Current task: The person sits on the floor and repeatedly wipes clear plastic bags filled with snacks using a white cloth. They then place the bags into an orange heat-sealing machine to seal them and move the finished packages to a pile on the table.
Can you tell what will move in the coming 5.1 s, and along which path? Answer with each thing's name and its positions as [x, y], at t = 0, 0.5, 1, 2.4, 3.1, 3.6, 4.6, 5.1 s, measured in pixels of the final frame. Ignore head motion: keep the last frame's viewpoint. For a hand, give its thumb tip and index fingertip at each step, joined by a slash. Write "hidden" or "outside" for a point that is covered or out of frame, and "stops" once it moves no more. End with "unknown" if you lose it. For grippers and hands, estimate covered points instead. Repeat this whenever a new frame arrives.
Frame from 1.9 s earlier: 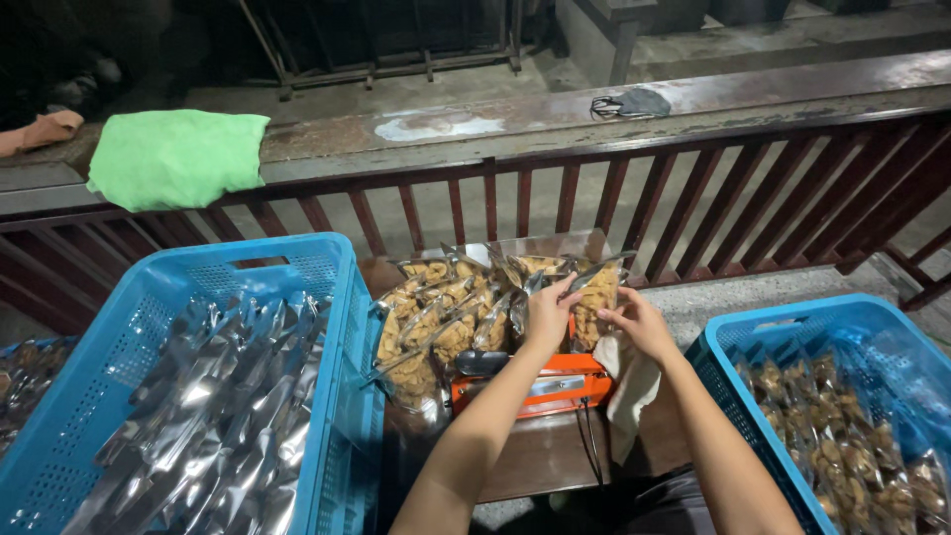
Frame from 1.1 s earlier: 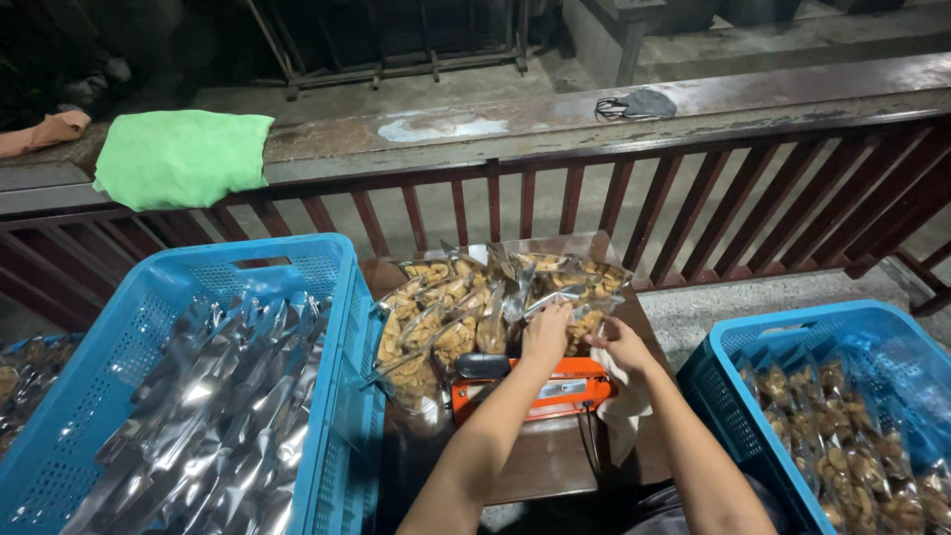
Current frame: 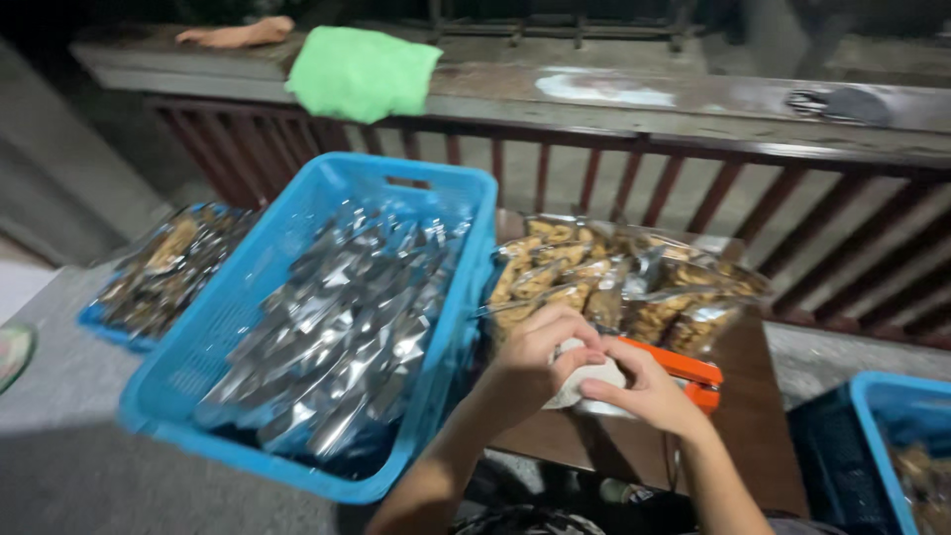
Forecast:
white cloth: [584, 377] [599, 409] [555, 405] [633, 475] [663, 465] [625, 465] [635, 473] [642, 469]
clear foil-backed snack bag: hidden hidden [393, 383] [565, 501] [584, 496] [588, 501] [583, 498] [576, 486]
left hand: [588, 353]/[590, 345] [413, 359]/[419, 347] [405, 381]/[391, 375] [594, 391]/[597, 393] [607, 403]/[597, 405] [605, 405]/[605, 386] [599, 398]/[615, 395] [563, 376]/[587, 382]
right hand: [584, 396]/[576, 361] [595, 401]/[572, 375] [524, 398]/[512, 368] [648, 436]/[659, 401] [654, 445]/[691, 408] [632, 451]/[630, 401] [623, 441]/[602, 402] [646, 432]/[634, 402]

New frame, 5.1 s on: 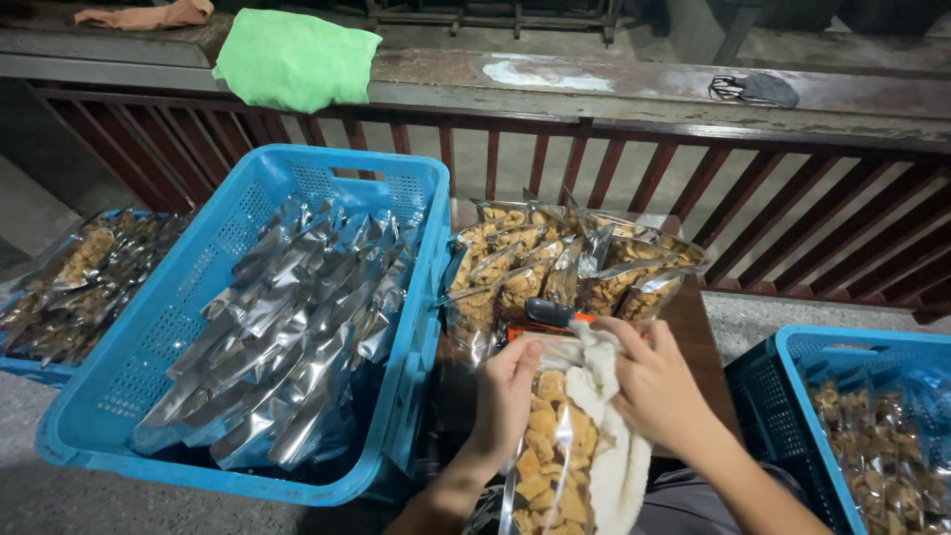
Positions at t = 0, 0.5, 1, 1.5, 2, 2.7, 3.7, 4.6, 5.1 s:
white cloth: [612, 424] [608, 429] [602, 365] [599, 390] [581, 359] [621, 350] [552, 350] [565, 430] [546, 397]
clear foil-backed snack bag: [553, 446] [554, 445] [562, 449] [521, 436] [531, 423] [570, 351] [526, 318] [531, 321] [533, 322]
left hand: [535, 341]/[558, 346] [535, 340]/[554, 342] [553, 356]/[559, 350] [503, 336]/[518, 334] [514, 328]/[531, 324] [561, 318]/[538, 285] [489, 340]/[539, 315] [468, 303]/[483, 304] [505, 332]/[539, 310]
right hand: [614, 389]/[602, 362] [611, 391]/[597, 356] [610, 383]/[601, 322] [606, 380]/[582, 338] [593, 365]/[582, 325] [575, 366]/[584, 331] [521, 372]/[535, 330] [590, 396]/[593, 357] [545, 396]/[533, 348]

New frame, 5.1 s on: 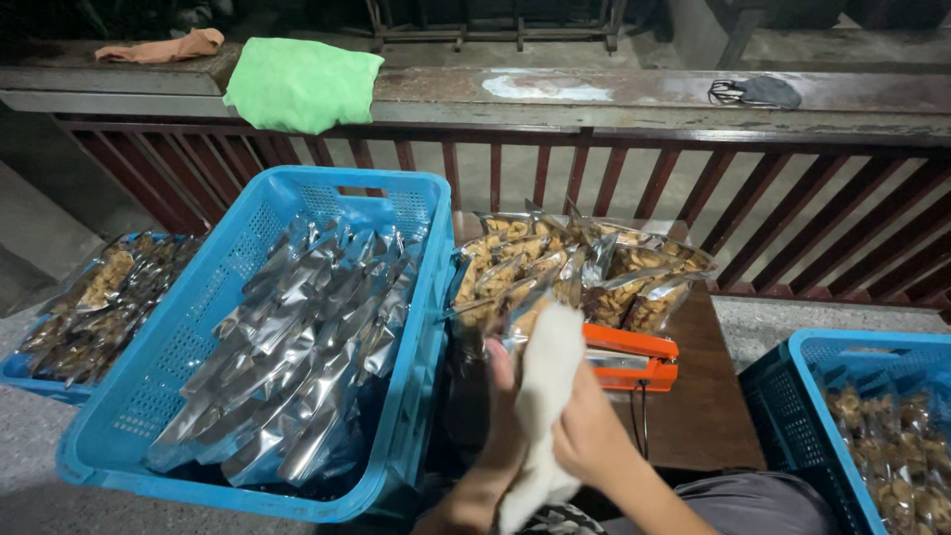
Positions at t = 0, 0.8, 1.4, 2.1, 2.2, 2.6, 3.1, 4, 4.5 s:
white cloth: [547, 409] [615, 454] [642, 372] [642, 372] [642, 372] [618, 381] [538, 410] [529, 396] [545, 421]
clear foil-backed snack bag: [532, 334] [575, 338] [679, 296] [623, 301] [623, 299] [603, 308] stops
clear foil-backed snack bag: hidden hidden hidden hidden hidden hidden hidden [387, 337] [366, 363]
left hand: [504, 344]/[538, 322] [543, 311]/[548, 278] [654, 291]/[683, 261] [589, 295]/[602, 274] [603, 304]/[609, 272] [632, 353]/[629, 328] [484, 341]/[475, 324] [392, 341]/[383, 327] [390, 306]/[374, 321]
right hand: [546, 407]/[532, 360] [629, 458]/[647, 404] [667, 321]/[681, 298] [621, 308]/[627, 295] [634, 312]/[645, 293] [643, 335]/[665, 296] [576, 361]/[550, 367] [518, 349]/[497, 341] [522, 362]/[506, 348]

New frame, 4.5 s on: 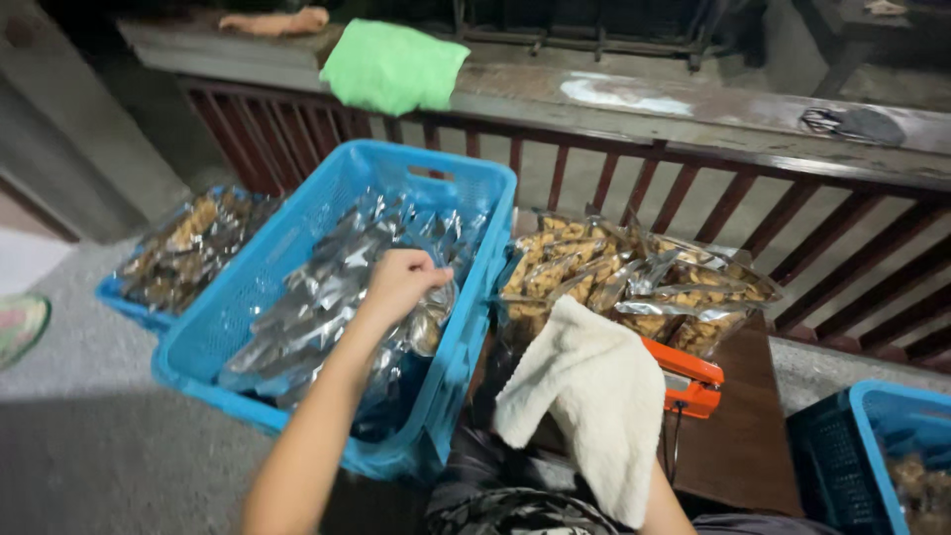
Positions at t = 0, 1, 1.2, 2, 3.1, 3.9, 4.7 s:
white cloth: [591, 398] [653, 398] [661, 405] [624, 404] [647, 401] [653, 390] [640, 359]
clear foil-backed snack bag: [423, 320] [589, 453] [585, 454] [587, 456] [595, 459] [583, 448] [593, 438]
left hand: [454, 271]/[437, 283] [625, 347]/[612, 331] [616, 345]/[617, 351] [613, 362]/[617, 343] [628, 351]/[639, 350] [598, 330]/[592, 342] [600, 330]/[612, 326]
right hand: [578, 340]/[563, 325] [642, 401]/[644, 364] [667, 386]/[646, 367] [632, 397]/[645, 363] [644, 390]/[647, 373] [684, 376]/[686, 371] [645, 370]/[647, 348]

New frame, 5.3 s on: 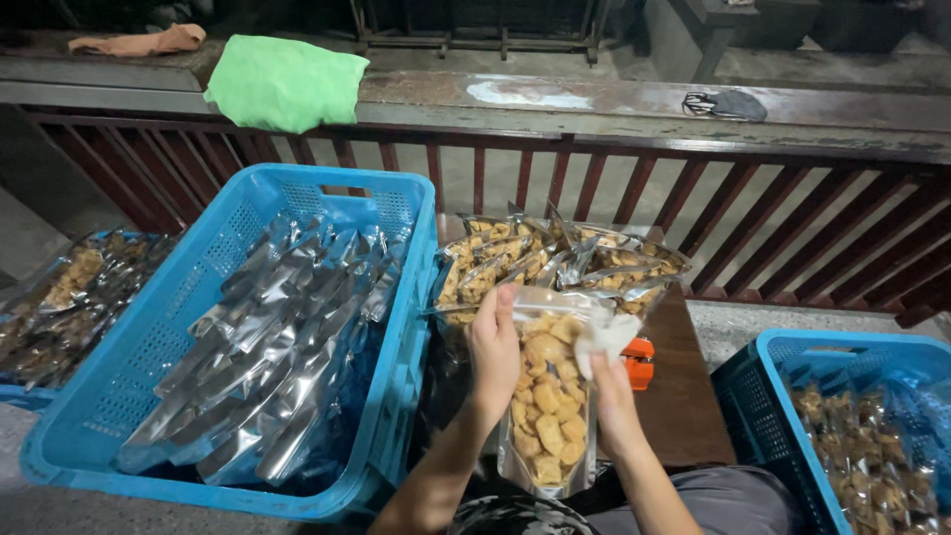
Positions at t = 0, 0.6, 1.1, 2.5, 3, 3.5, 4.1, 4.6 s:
white cloth: [606, 339] [573, 334] [522, 336] [553, 372] [548, 404] [544, 355] [530, 392] [678, 406]
clear foil-backed snack bag: [547, 389] [541, 382] [541, 381] [505, 323] [531, 330] [531, 333] [531, 319] [668, 320]
left hand: [504, 294]/[512, 292] [557, 348]/[529, 319] [526, 371]/[532, 335] [479, 310]/[481, 295] [508, 319]/[504, 286] [516, 337]/[553, 314] [524, 326]/[531, 303] [653, 309]/[664, 276]
right hand: [603, 350]/[587, 335] [594, 349]/[558, 339] [548, 308]/[544, 267] [564, 363]/[567, 331] [557, 369]/[558, 333] [563, 333]/[580, 284] [537, 385]/[577, 334] [667, 349]/[681, 317]

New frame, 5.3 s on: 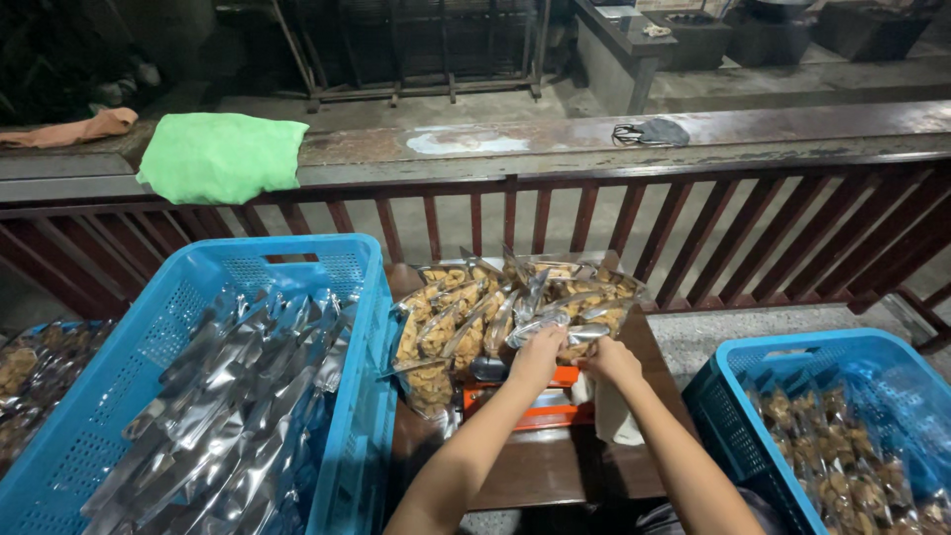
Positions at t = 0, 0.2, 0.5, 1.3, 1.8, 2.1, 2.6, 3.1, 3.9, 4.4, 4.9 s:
white cloth: [617, 412] [617, 412] [591, 404] [438, 440] [464, 468] [481, 439] [490, 442] [511, 438] [549, 516] [584, 476] [498, 451]
clear foil-backed snack bag: [572, 339] [572, 335] [532, 339] stops
clear foil-backed snack bag: hidden hidden hidden hidden hidden hidden [322, 328] [278, 311] [482, 522] [481, 524] outside
left hand: [558, 343]/[564, 340] [560, 339]/[570, 325] [577, 372]/[566, 356] [390, 369]/[391, 364] [337, 349]/[332, 355] [315, 267]/[309, 276] [336, 347]/[319, 335] [279, 287]/[284, 300] [484, 412]/[455, 402] [483, 413]/[480, 411] [478, 439]/[476, 420]
right hand: [573, 364]/[595, 353] [573, 353]/[590, 338] [607, 357]/[599, 352] [495, 388]/[452, 401] [443, 428]/[407, 438] [455, 406]/[421, 407] [470, 397]/[441, 388] [474, 405]/[451, 385] [490, 508]/[469, 498] [559, 442]/[552, 420] [485, 469]/[497, 426]

